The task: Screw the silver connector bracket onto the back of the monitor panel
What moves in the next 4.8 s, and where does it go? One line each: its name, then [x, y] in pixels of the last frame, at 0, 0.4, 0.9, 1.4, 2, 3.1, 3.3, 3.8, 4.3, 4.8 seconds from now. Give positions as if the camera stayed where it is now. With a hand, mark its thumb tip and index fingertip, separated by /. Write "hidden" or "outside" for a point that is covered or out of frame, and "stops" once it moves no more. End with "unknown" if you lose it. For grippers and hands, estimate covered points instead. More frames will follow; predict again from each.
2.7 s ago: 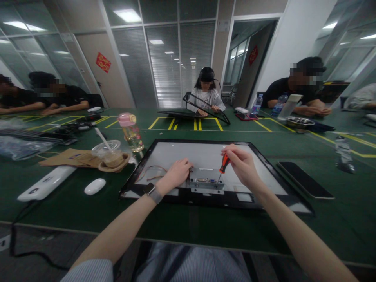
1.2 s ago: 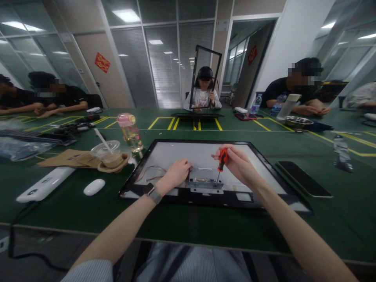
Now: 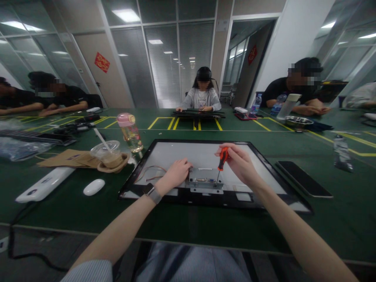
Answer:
right hand: [227, 148]/[220, 147] [228, 148]/[221, 148] [229, 148]/[222, 149] [228, 150]/[225, 154] [227, 151]/[220, 148] [228, 149]/[223, 149] [228, 150]/[222, 148] [229, 150]/[220, 149] [227, 151]/[219, 147] [221, 154]/[216, 148]

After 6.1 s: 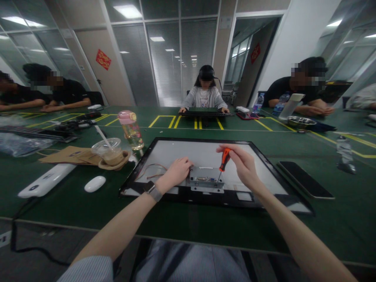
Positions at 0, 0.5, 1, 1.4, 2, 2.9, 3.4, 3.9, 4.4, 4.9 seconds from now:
right hand: [229, 151]/[219, 148] [229, 152]/[219, 147] [229, 150]/[220, 147] [229, 151]/[219, 145] [226, 151]/[220, 148] [230, 150]/[220, 149] [225, 151]/[227, 149] [230, 148]/[225, 151] [231, 147]/[227, 153] [227, 153]/[227, 156]

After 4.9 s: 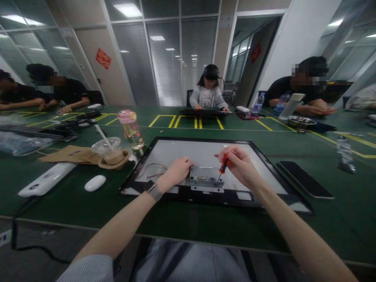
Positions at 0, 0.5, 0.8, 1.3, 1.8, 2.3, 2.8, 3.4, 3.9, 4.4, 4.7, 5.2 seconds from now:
right hand: [227, 152]/[227, 155] [227, 151]/[226, 155] [229, 148]/[224, 151] [230, 148]/[223, 151] [224, 154]/[222, 152] [225, 153]/[224, 151] [221, 155]/[220, 151] [224, 153]/[221, 151] [221, 154]/[223, 153] [228, 149]/[225, 152] [228, 149]/[221, 147] [229, 147]/[220, 146]

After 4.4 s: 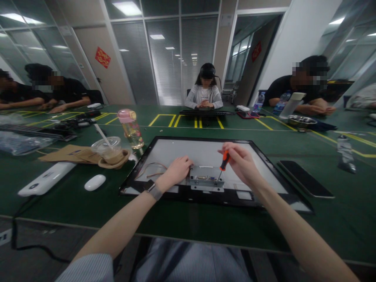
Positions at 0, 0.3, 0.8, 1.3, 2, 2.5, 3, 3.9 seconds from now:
right hand: [229, 148]/[226, 152] [229, 148]/[221, 146] [230, 147]/[220, 145] [228, 148]/[220, 150] [222, 154]/[224, 154] [227, 151]/[224, 154] [229, 148]/[224, 151] [231, 147]/[229, 153]

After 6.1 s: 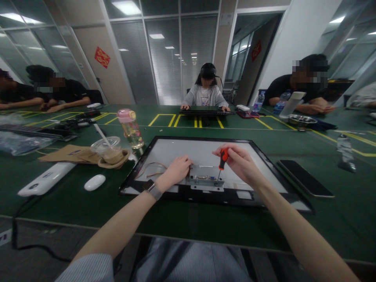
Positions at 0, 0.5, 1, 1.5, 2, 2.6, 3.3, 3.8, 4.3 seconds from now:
orange and black screwdriver: [222, 163] [224, 162] [224, 163] [224, 162] [223, 162] [223, 157] [211, 164] [203, 166] [203, 165]
right hand: [228, 150]/[221, 149] [223, 157]/[222, 147] [223, 155]/[220, 149] [226, 153]/[221, 149] [227, 153]/[219, 145] [230, 147]/[230, 137] [216, 158]/[217, 150] [209, 163]/[201, 153] [209, 154]/[203, 154]

